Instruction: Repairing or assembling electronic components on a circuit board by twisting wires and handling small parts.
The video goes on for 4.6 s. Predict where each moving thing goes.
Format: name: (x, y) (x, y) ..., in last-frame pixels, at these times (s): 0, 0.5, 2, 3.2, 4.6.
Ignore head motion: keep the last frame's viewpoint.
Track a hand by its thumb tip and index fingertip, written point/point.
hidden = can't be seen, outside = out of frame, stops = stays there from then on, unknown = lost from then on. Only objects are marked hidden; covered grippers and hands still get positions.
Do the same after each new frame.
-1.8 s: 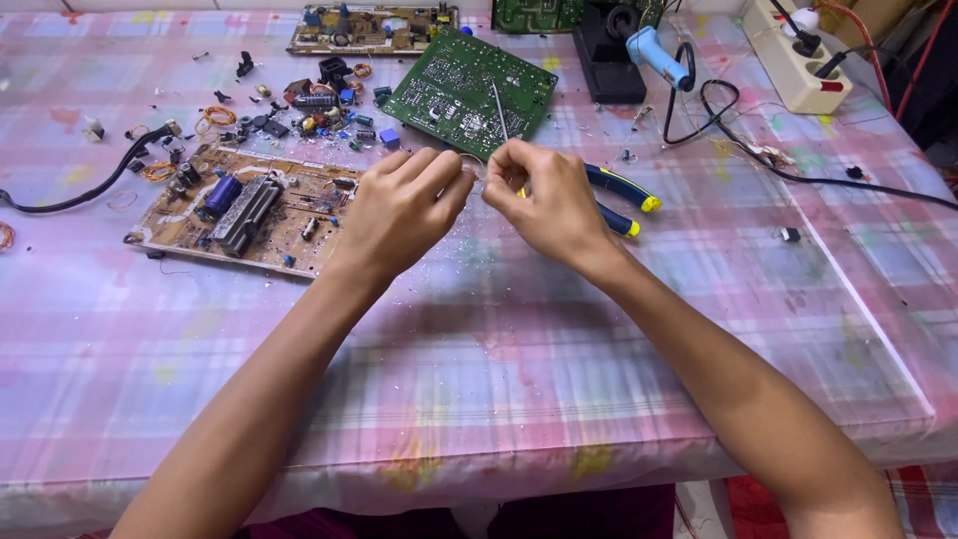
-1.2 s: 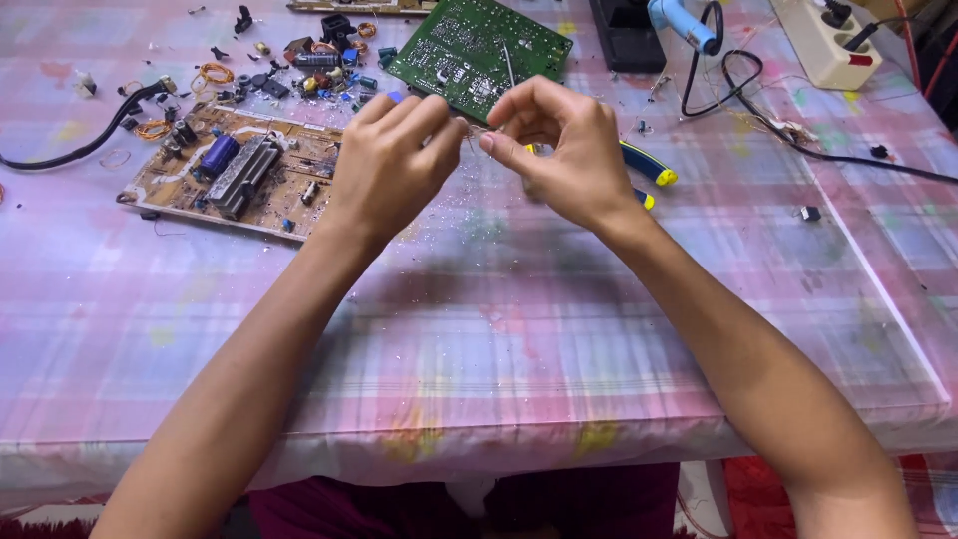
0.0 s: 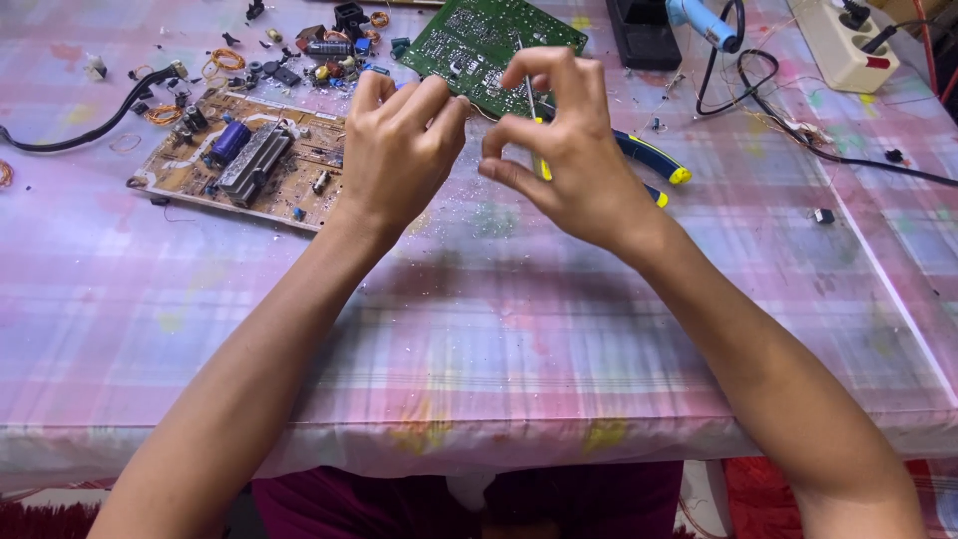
small copper wire coil: (481, 112) hidden (502, 142) (492, 117) (518, 93)
left hand: (450, 89)/(449, 125) (463, 84)/(446, 125) (511, 128)/(512, 114) (483, 108)/(486, 107) (529, 103)/(522, 99)
right hand: (471, 163)/(492, 161) (513, 106)/(516, 119) (499, 157)/(508, 164) (486, 135)/(494, 116) (512, 122)/(514, 110)

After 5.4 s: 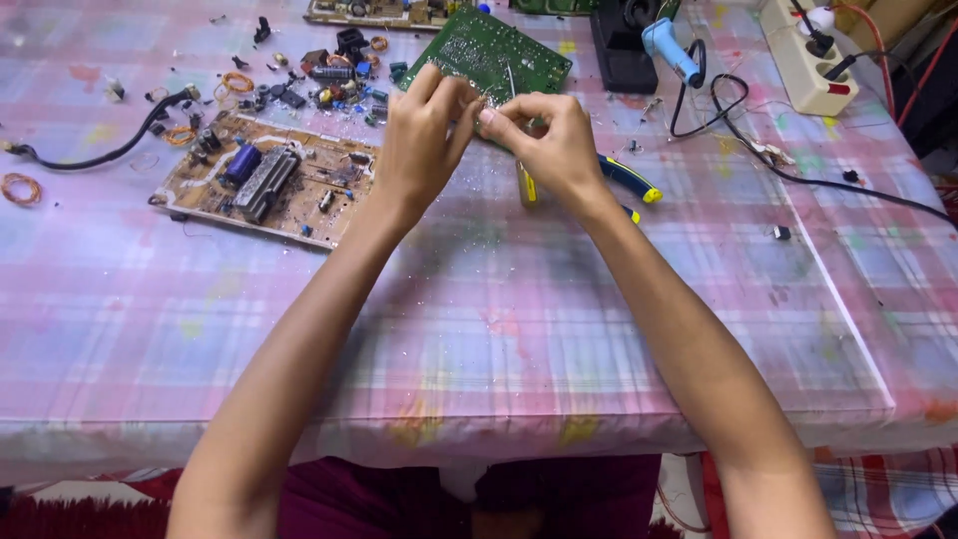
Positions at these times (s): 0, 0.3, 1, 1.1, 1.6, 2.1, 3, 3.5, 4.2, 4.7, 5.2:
small copper wire coil: (484, 108) (452, 109) (491, 137) (484, 132) (421, 89) (489, 137) (491, 139) (484, 123) (487, 148) (495, 160) (501, 156)
thin loose wire strand: hidden hidden hidden hidden hidden hidden hidden hidden hidden (557, 94) (621, 72)
left hand: (475, 102)/(470, 105) (452, 108)/(448, 105) (486, 128)/(487, 126) (478, 125)/(481, 120) (417, 86)/(420, 75) (481, 133)/(484, 129) (487, 136)/(485, 135) (479, 126)/(477, 125) (489, 132)/(489, 133) (495, 149)/(493, 150) (501, 146)/(495, 150)
right hand: (479, 118)/(485, 131) (512, 73)/(488, 86) (491, 138)/(489, 157) (491, 146)/(492, 172) (519, 168)/(538, 186) (513, 126)/(499, 115) (513, 111)/(498, 126) (495, 144)/(489, 133) (511, 104)/(514, 105) (641, 25)/(652, 31) (699, 34)/(740, 9)

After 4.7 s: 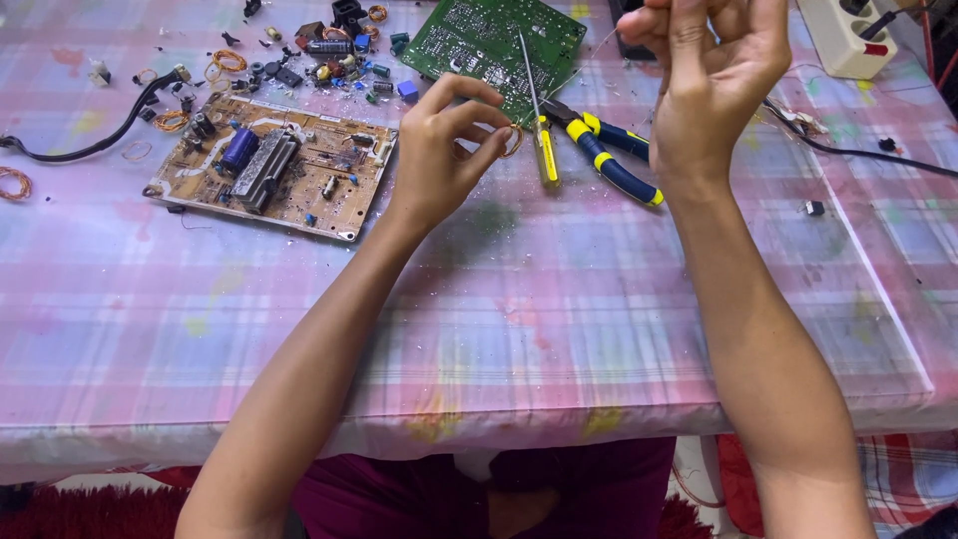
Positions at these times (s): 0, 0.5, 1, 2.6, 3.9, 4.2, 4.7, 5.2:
small copper wire coil: (509, 141) (515, 136) (477, 120) (482, 128) (511, 136) (508, 132) (516, 133) (513, 112)
thin loose wire strand: (581, 64) (646, 37) hidden hidden hidden hidden hidden hidden
left hand: (508, 128)/(506, 130) (515, 124)/(509, 130) (476, 113)/(469, 108) (483, 118)/(477, 119) (514, 127)/(507, 124) (509, 121)/(503, 121) (517, 126)/(511, 121) (508, 119)/(505, 116)
right hand: outside outside (586, 63)/outside unknown

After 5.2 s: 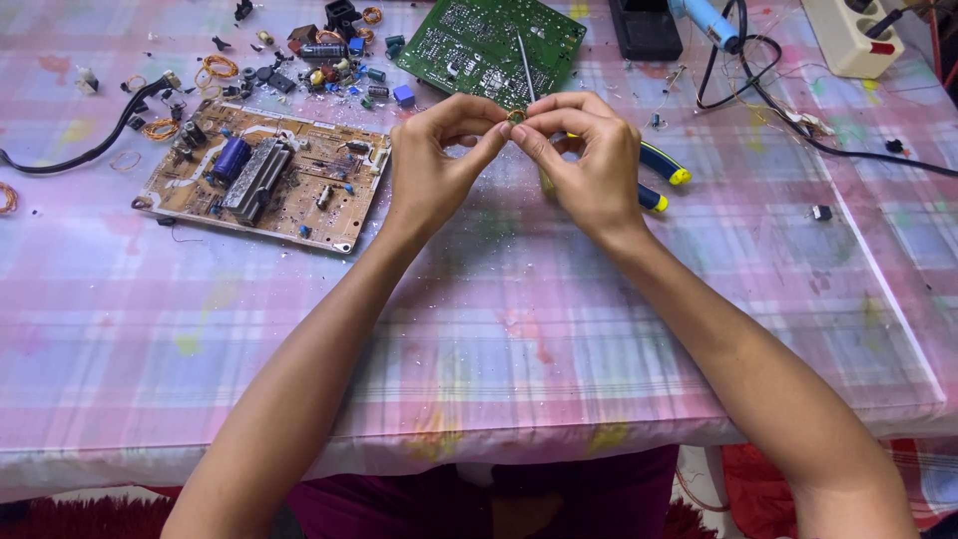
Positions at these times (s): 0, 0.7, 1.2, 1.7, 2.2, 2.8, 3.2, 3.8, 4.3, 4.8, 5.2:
small copper wire coil: (516, 118) (527, 120) (521, 125) (502, 123) (525, 148) (515, 124) (509, 115) (520, 141) (512, 111) (525, 116) (526, 143)
left hand: (511, 125)/(508, 122) (527, 130)/(519, 123) (513, 124)/(509, 122) (497, 123)/(499, 110) (526, 152)/(526, 135) (517, 128)/(508, 111) (509, 115)/(498, 108) (524, 140)/(519, 136) (503, 106)/(502, 113) (535, 124)/(527, 124) (523, 136)/(517, 125)
right hand: (512, 127)/(518, 128) (530, 121)/(528, 125) (544, 112)/(540, 127) (533, 117)/(530, 112) (539, 109)/(544, 106) (530, 115)/(524, 114) (525, 121)/(523, 104) (526, 123)/(526, 110) (518, 125)/(534, 116) (531, 117)/(536, 114) (524, 131)/(526, 130)

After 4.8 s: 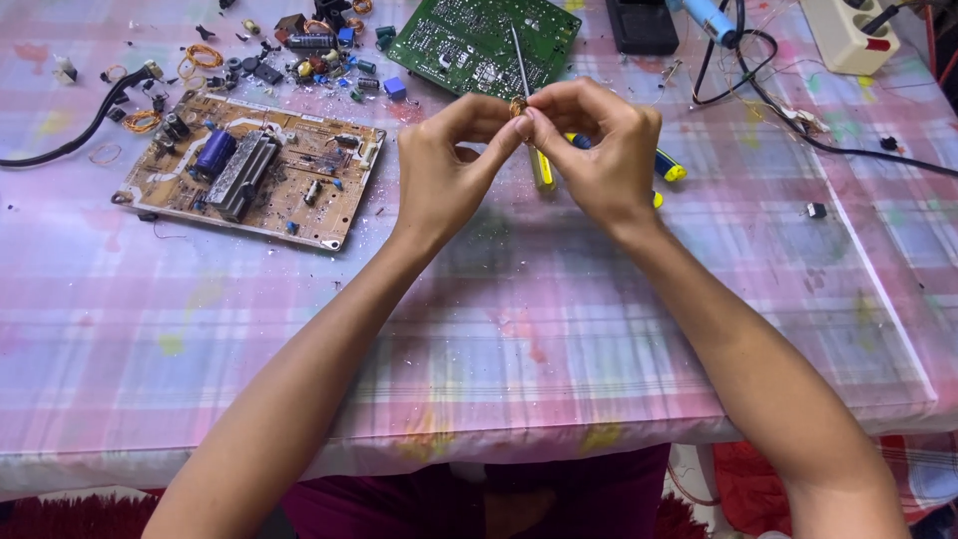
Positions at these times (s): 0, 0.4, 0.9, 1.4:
small copper wire coil: (518, 111) (519, 139) (506, 99) (524, 117)
left hand: (528, 119)/(520, 119) (516, 131)/(510, 119) (499, 99)/(488, 77) (524, 136)/(508, 117)

